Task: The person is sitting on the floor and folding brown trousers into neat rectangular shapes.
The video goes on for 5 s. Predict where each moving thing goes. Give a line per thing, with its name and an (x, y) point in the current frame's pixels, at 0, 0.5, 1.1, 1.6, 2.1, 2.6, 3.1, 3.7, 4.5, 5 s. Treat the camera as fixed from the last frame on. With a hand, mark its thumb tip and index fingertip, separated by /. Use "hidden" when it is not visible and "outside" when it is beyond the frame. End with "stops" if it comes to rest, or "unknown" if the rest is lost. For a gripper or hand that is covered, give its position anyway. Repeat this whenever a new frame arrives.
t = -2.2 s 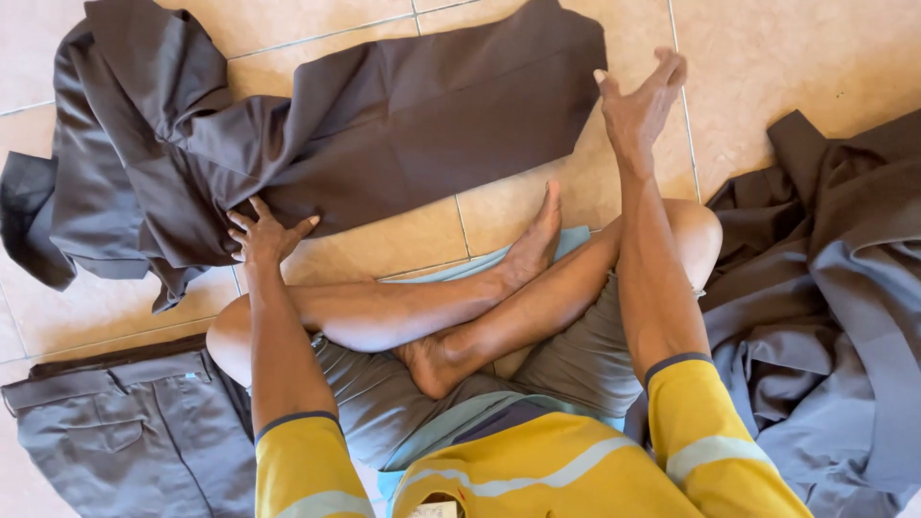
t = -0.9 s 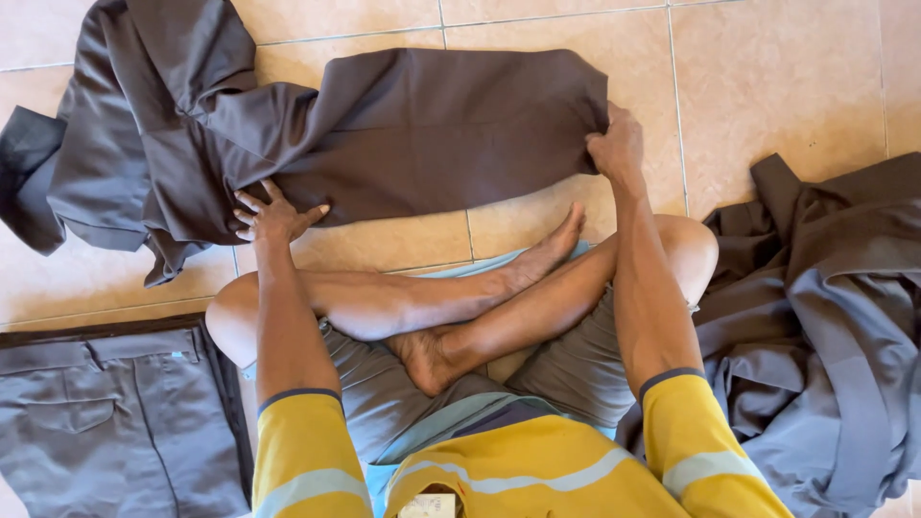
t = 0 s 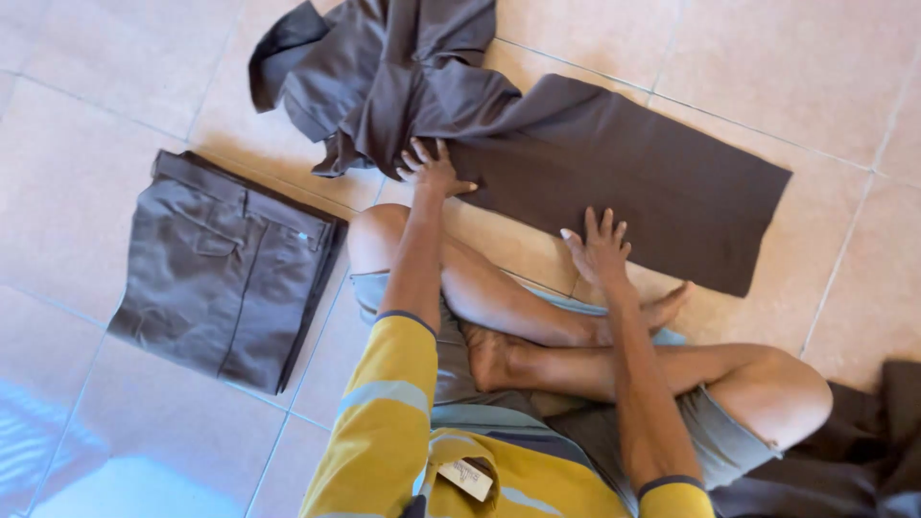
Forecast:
brown trousers: (497, 137) (473, 137) (524, 148) (510, 154) (567, 163) (584, 170) (599, 193) (594, 186) (570, 180) (583, 189)
left hand: (473, 188)/(436, 140) (394, 90)/(351, 87) (437, 101)/(420, 106) (566, 134)/(573, 113) (490, 101)/(459, 118) (607, 82)/(621, 66) (577, 215)/(591, 173) (397, 149)/(379, 102) (396, 151)/(394, 133) (498, 152)/(505, 142)
right hand: (569, 239)/(599, 204) (544, 251)/(588, 214) (545, 249)/(590, 212) (541, 254)/(576, 217) (543, 239)/(567, 218) (541, 251)/(573, 220) (559, 267)/(572, 240) (545, 255)/(584, 219) (632, 276)/(638, 255) (674, 259)/(696, 240)

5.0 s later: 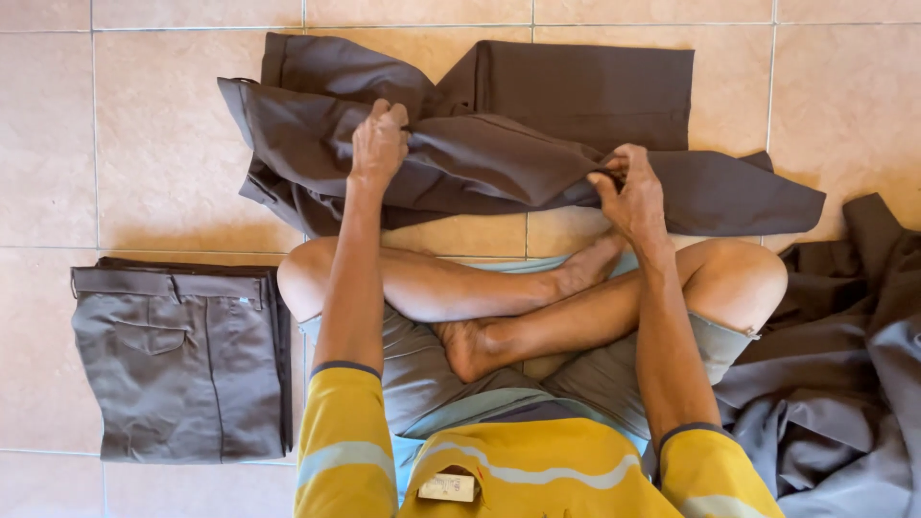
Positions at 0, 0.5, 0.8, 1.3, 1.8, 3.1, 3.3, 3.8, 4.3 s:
brown trousers: (489, 144) (484, 124) (476, 111) (478, 114) (462, 133) (456, 130) (456, 132) (427, 150) (422, 151)
left hand: (398, 138)/(400, 126) (265, 60)/(268, 52) (381, 92)/(366, 53) (324, 159)/(327, 136) (318, 173)/(322, 155) (411, 133)/(409, 103) (431, 172)/(407, 119) (339, 156)/(334, 135) (361, 131)/(362, 120)
right hand: (603, 182)/(615, 155) (649, 125)/(651, 118) (649, 96)/(663, 71) (722, 135)/(727, 116) (648, 196)/(662, 188) (782, 120)/(768, 93) (777, 121)/(772, 104) (725, 132)/(711, 116) (750, 135)/(745, 119)

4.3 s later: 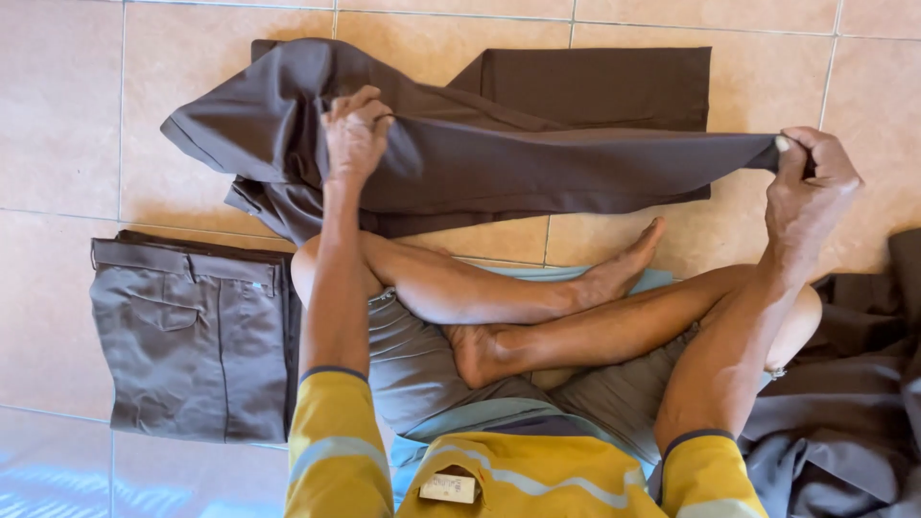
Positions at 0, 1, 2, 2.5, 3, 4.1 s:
brown trousers: (446, 147) (461, 129) (449, 124) (453, 132) (469, 138) (455, 143)
left hand: (386, 122)/(388, 111) (440, 140)/(421, 104) (481, 161)/(463, 129) (426, 179)/(402, 169) (412, 162)/(380, 156) (463, 200)/(427, 177)
right hand: (793, 150)/(788, 133) (685, 121)/(719, 96) (678, 161)/(706, 158) (736, 140)/(754, 145) (731, 155)/(754, 157) (670, 150)/(668, 142)

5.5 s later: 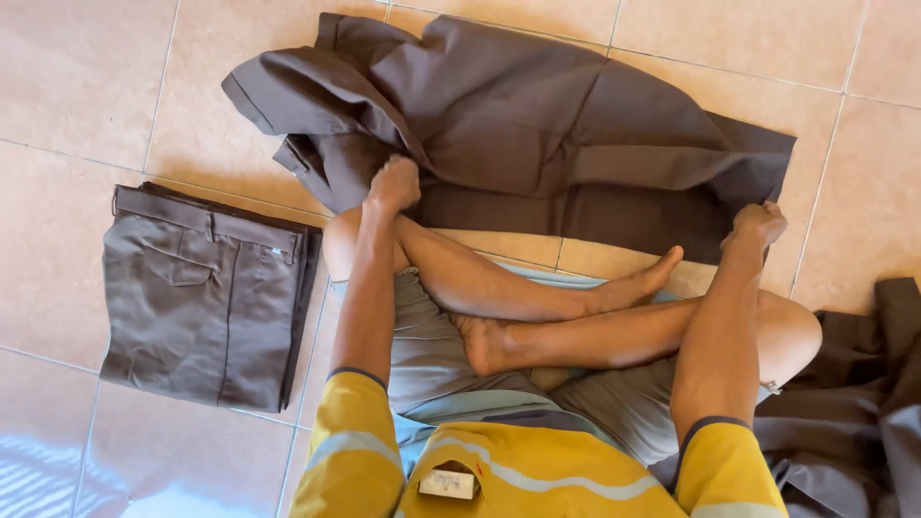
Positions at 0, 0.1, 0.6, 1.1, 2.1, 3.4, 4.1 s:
brown trousers: (511, 144) (509, 144) (525, 137) (528, 147) (522, 144) (512, 147) (433, 123)
left hand: (404, 172)/(408, 172) (412, 173)/(412, 179) (399, 136)/(387, 129) (462, 193)/(464, 157) (495, 208)/(497, 194) (544, 240)/(557, 223) (563, 247)/(561, 239)
right hand: (749, 213)/(757, 203) (741, 220)/(755, 222) (723, 189)/(753, 179) (718, 190)/(757, 196) (741, 214)/(758, 204) (783, 215)/(786, 212) (612, 91)/(617, 94)

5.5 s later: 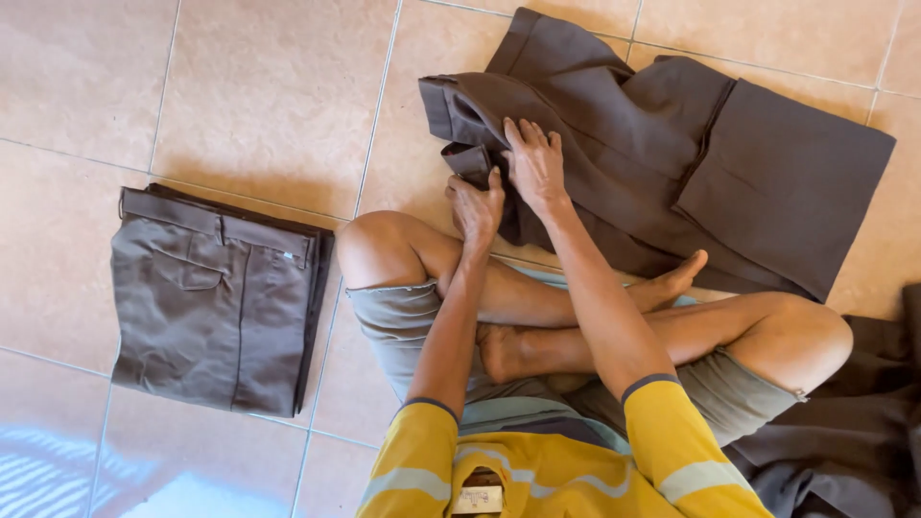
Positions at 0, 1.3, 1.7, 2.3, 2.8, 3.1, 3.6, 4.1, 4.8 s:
brown trousers: (648, 165) (633, 168) (644, 163) (621, 159) (609, 157) (609, 156) (587, 137) (620, 149) (634, 149)
left hand: (493, 174)/(463, 180) (429, 172)/(398, 164) (509, 166)/(495, 125) (460, 52)/(422, 30) (408, 53)/(394, 55) (512, 119)/(460, 80) (516, 167)/(501, 127) (586, 210)/(578, 203) (710, 233)/(709, 231)
right hand: (512, 154)/(512, 118) (539, 241)/(569, 196) (573, 241)/(599, 232) (577, 212)/(626, 189) (574, 212)/(624, 189) (577, 209)/(626, 188) (654, 208)/(669, 177) (718, 199)/(725, 174) (861, 175)/(858, 155)

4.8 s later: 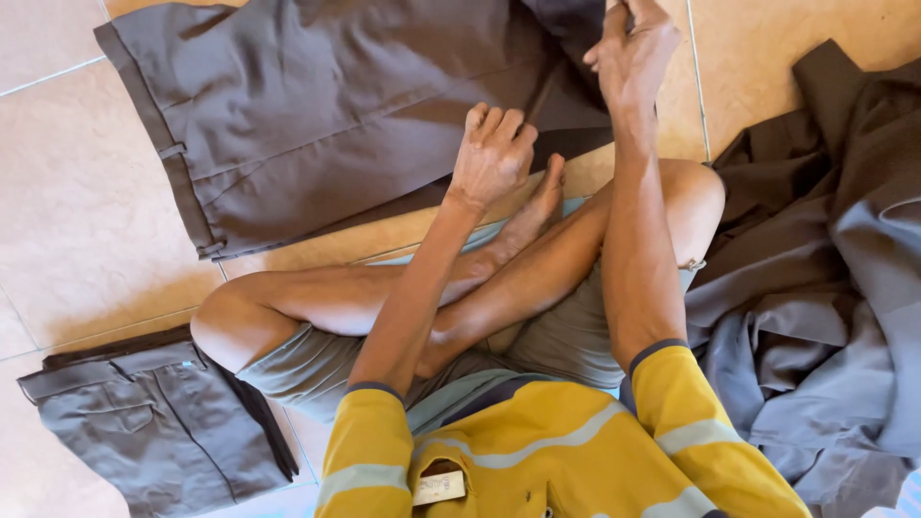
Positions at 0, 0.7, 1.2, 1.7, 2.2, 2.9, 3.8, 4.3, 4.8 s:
brown trousers: (396, 108) (383, 108) (386, 113) (393, 118) (399, 111) (325, 120) (381, 116) (371, 124) (370, 130)
left hand: (526, 143)/(524, 142) (463, 119)/(457, 117) (431, 146)/(421, 147) (433, 159)/(422, 158) (439, 177)/(421, 172) (479, 199)/(477, 199) (329, 176)/(303, 182) (294, 166)/(282, 171) (300, 170)/(284, 181)
right hand: (619, 11)/outside (583, 92)/(574, 97) (597, 77)/(616, 76) (603, 63)/(632, 69) (629, 47)/(640, 54) (272, 142)/(283, 138) (504, 112)/(525, 112) (462, 145)/(491, 139) (461, 139)/(491, 139)

